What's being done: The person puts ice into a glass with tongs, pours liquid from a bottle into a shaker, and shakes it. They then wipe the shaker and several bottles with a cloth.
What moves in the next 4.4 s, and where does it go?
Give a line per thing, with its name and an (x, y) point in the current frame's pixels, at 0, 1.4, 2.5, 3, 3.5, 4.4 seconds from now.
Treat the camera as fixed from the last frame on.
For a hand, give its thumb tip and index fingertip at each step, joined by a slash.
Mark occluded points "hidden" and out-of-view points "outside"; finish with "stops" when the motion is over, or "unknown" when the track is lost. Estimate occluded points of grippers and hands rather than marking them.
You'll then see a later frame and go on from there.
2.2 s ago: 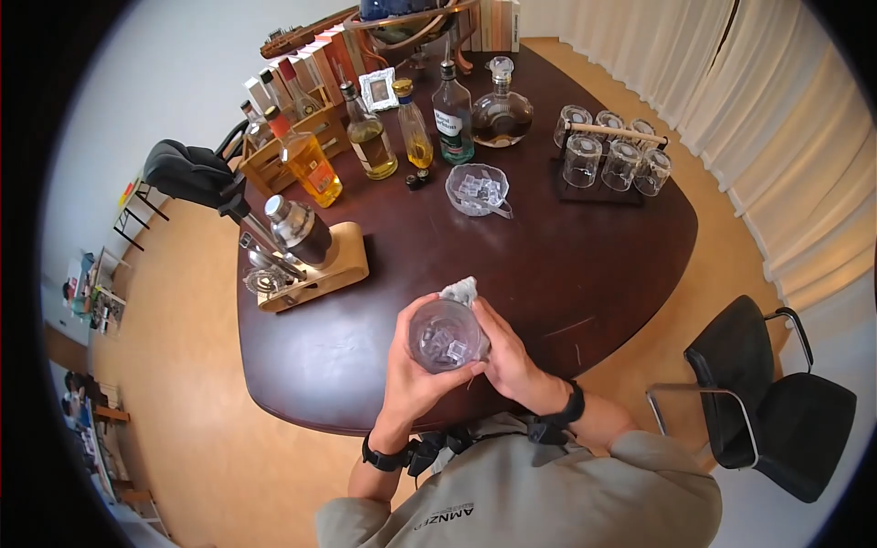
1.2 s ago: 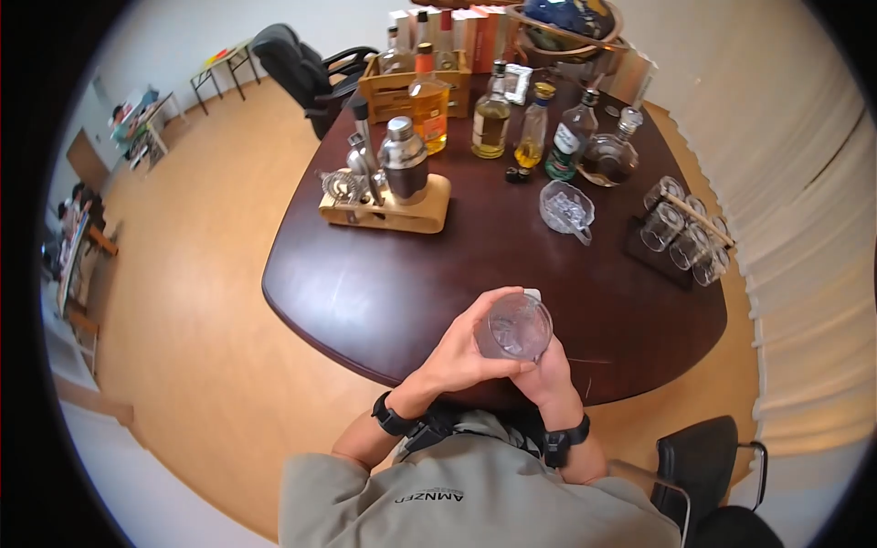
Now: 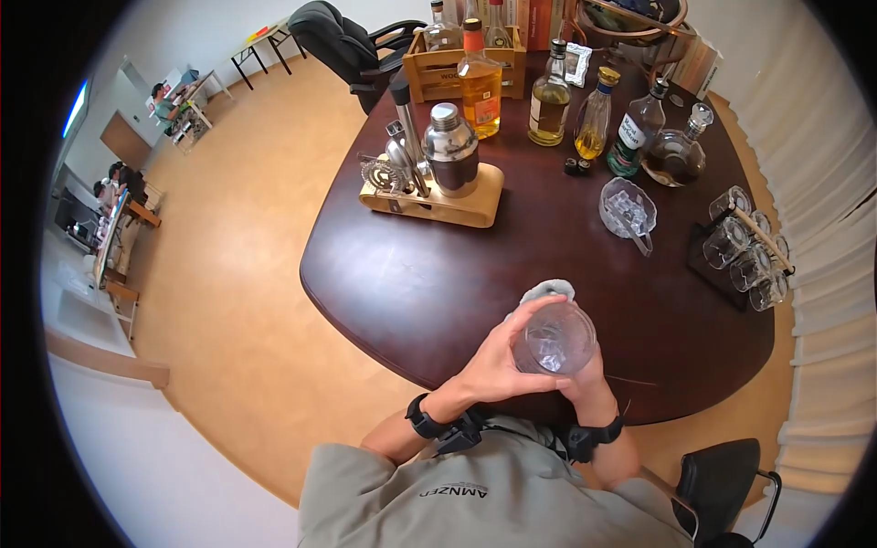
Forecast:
grey and pink cloth: (551, 289) (599, 299) (578, 293) (601, 311) (581, 303) (584, 304)
left hand: (563, 390)/(565, 299) (574, 370)/(547, 266) (568, 384)/(553, 293) (579, 383)/(551, 285) (562, 388)/(555, 297) (574, 388)/(541, 295)
right hand: (581, 310)/(547, 304) (592, 331)/(575, 303) (588, 320)/(561, 298) (600, 342)/(582, 311) (593, 332)/(568, 307) (595, 323)/(566, 302)

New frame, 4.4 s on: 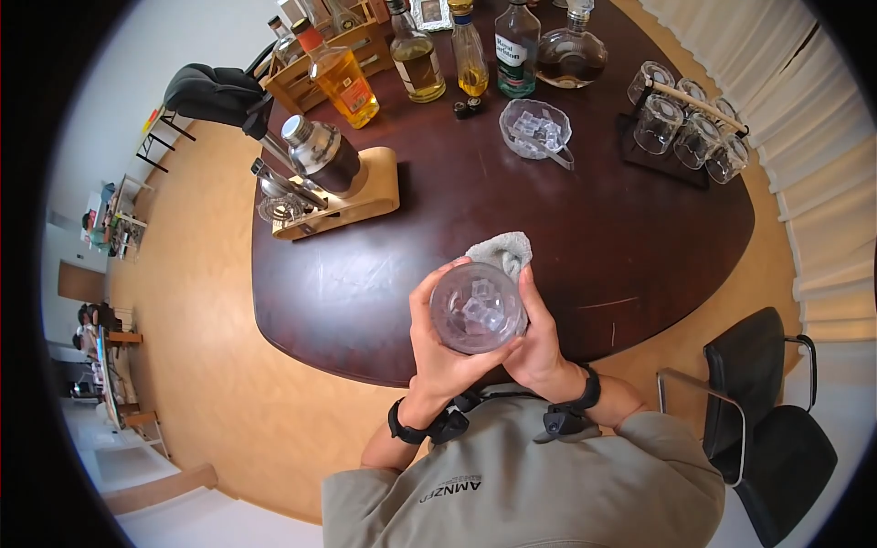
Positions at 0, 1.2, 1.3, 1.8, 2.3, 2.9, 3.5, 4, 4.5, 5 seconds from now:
clear drinking glass with ice: (477, 308) (455, 317) (448, 306) (461, 308) (447, 317) (442, 317) (453, 301) (445, 315) (459, 320) (468, 312)
grey and pink cloth: (506, 252) (487, 258) (492, 271) (503, 277) (482, 274) (481, 274) (501, 266) (497, 279) (500, 271) (486, 260)
left hand: (525, 349)/(446, 265) (506, 345)/(434, 269) (501, 334)/(425, 259) (500, 336)/(449, 261) (482, 357)/(446, 272) (481, 360)/(438, 265) (515, 340)/(415, 247) (497, 349)/(431, 264) (504, 352)/(452, 274) (503, 353)/(440, 252)
right hand: (525, 269)/(486, 258) (508, 262)/(470, 257) (503, 272)/(468, 273) (516, 303)/(482, 265) (490, 286)/(457, 268) (498, 284)/(462, 268) (511, 292)/(490, 255) (500, 323)/(467, 272) (514, 299)/(475, 260) (499, 275)/(466, 260)

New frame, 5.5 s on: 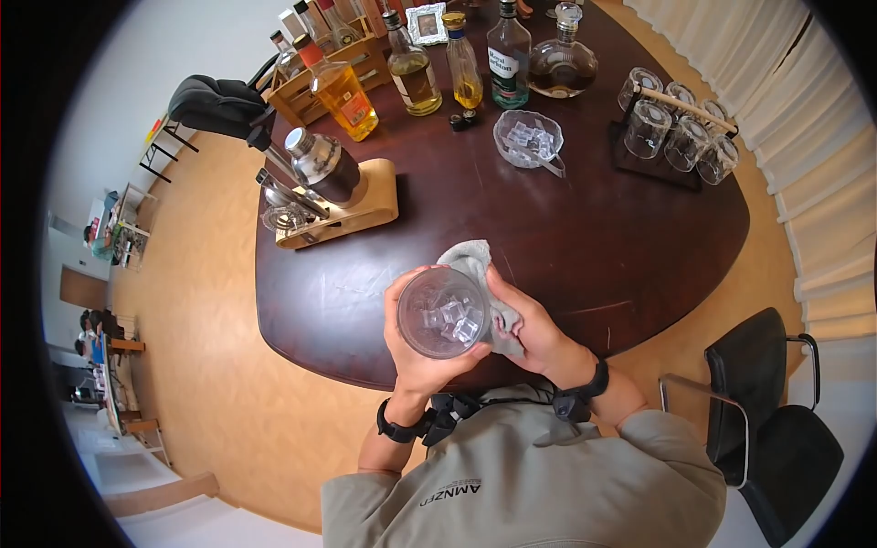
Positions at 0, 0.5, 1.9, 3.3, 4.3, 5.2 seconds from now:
clear drinking glass with ice: (444, 312) (452, 304) (452, 304) (454, 283) (453, 299) (462, 317)
grey and pink cloth: (488, 282) (490, 280) (480, 263) (500, 254) (490, 256) (492, 259)
left hand: (490, 345)/(417, 268) (500, 340)/(420, 255) (491, 336)/(435, 264) (482, 304)/(438, 257) (490, 342)/(413, 246) (494, 350)/(448, 272)
right hand: (492, 271)/(457, 262) (494, 275)/(461, 264) (494, 276)/(466, 262) (503, 288)/(499, 250) (497, 285)/(467, 273) (498, 284)/(464, 263)

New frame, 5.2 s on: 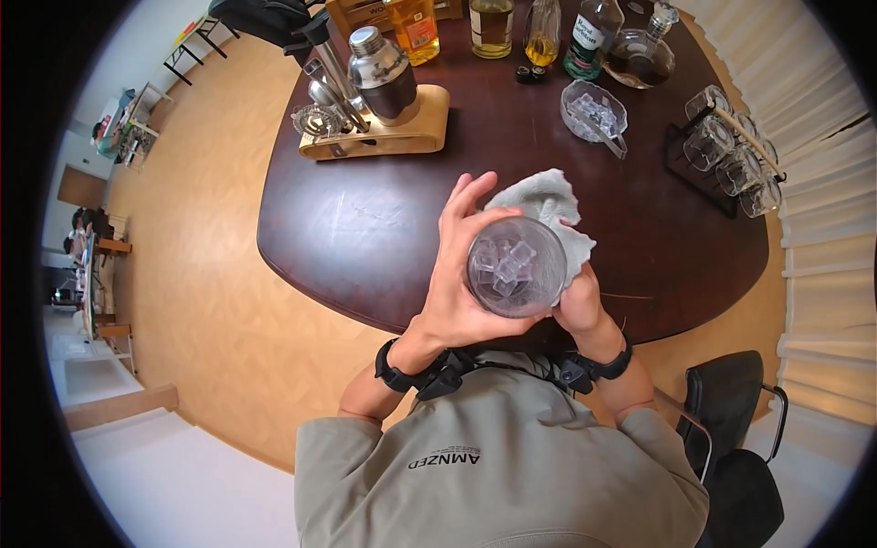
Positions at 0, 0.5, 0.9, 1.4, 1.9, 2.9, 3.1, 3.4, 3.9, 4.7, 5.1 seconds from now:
clear drinking glass with ice: (515, 267) (517, 268) (479, 230) (517, 249) (495, 243) (470, 229) (500, 258) (508, 266) (514, 279) (493, 252) (501, 267)
grey and pink cloth: (555, 215) (537, 208) (547, 249) (574, 227) (554, 227) (534, 250) (549, 225) (551, 223) (561, 222) (570, 252) (557, 227)
left hand: (536, 312)/(515, 214) (534, 317)/(524, 219) (516, 276)/(474, 184) (543, 312)/(484, 193) (539, 292)/(487, 196) (510, 267)/(457, 182) (530, 303)/(497, 213) (532, 319)/(517, 225) (530, 332)/(530, 234) (526, 304)/(499, 206) (527, 317)/(505, 218)
right hand: (556, 242)/(522, 212) (542, 237)/(508, 231) (554, 252)/(518, 246) (569, 246)/(545, 216) (532, 270)/(515, 240) (533, 272)/(501, 258) (543, 250)/(517, 223) (547, 243)/(517, 224) (556, 249)/(539, 218) (549, 262)/(544, 231) (551, 255)/(525, 226)

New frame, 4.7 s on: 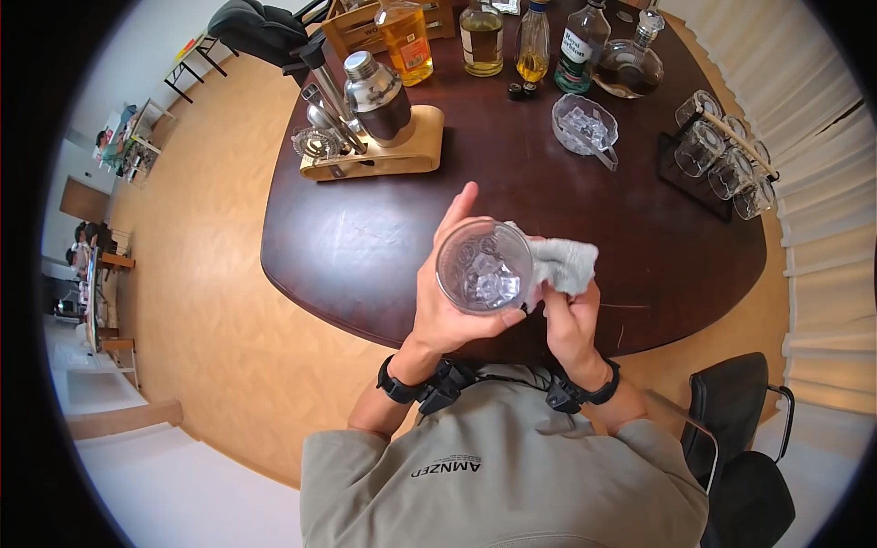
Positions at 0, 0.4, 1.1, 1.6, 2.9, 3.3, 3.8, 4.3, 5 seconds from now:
clear drinking glass with ice: (485, 267) (493, 282) (465, 253) (485, 265) (484, 236) (476, 220) (497, 238) (497, 245) (491, 244)
grey and pink cloth: (560, 264) (547, 241) (518, 280) (528, 285) (558, 280) (570, 283) (549, 254) (533, 247) (524, 235)
left hand: (518, 316)/(490, 223) (520, 328)/(496, 234) (512, 291)/(458, 205) (524, 308)/(478, 221) (520, 279)/(481, 199) (504, 247)/(465, 193) (518, 269)/(490, 204) (505, 279)/(490, 204) (520, 275)/(458, 191)
right hand: (540, 276)/(535, 246) (542, 269)/(516, 242) (530, 259)/(494, 254) (531, 256)/(496, 259) (576, 276)/(548, 272) (594, 272)/(569, 261) (558, 252)/(537, 248) (549, 227)/(518, 228) (511, 272)/(528, 222)

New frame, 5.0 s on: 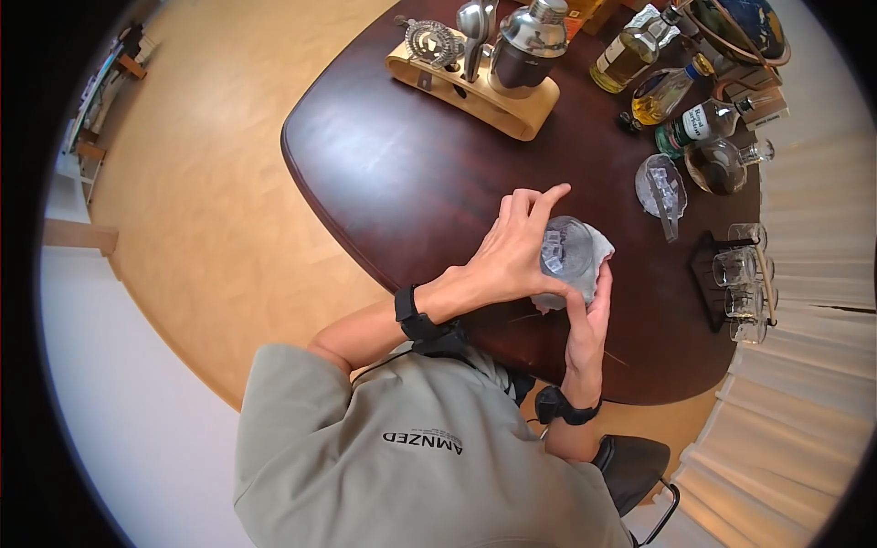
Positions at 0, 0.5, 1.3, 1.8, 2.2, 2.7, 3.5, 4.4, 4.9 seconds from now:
clear drinking glass with ice: (562, 249) (564, 248) (567, 272) (571, 279) (568, 280) (571, 276) (576, 279) stops
grey and pink cloth: (593, 259) (588, 237) (583, 280) (583, 285) (583, 281) (612, 271) (587, 270) (601, 261) (609, 262)
left hand: (568, 291)/(562, 183) (564, 286)/(571, 192) (557, 305)/(599, 222) (563, 305)/(602, 231) (560, 306)/(602, 241) (562, 310)/(607, 239) (574, 319)/(598, 245) (564, 307)/(601, 212) (561, 306)/(602, 216)
right hand: (574, 288)/(593, 246) (601, 248)/(574, 229) (606, 274)/(584, 252) (594, 278)/(584, 258) (585, 271)/(590, 251) (616, 265)/(627, 257) (594, 258)/(580, 243) (612, 259)/(575, 248) (633, 259)/(581, 256)

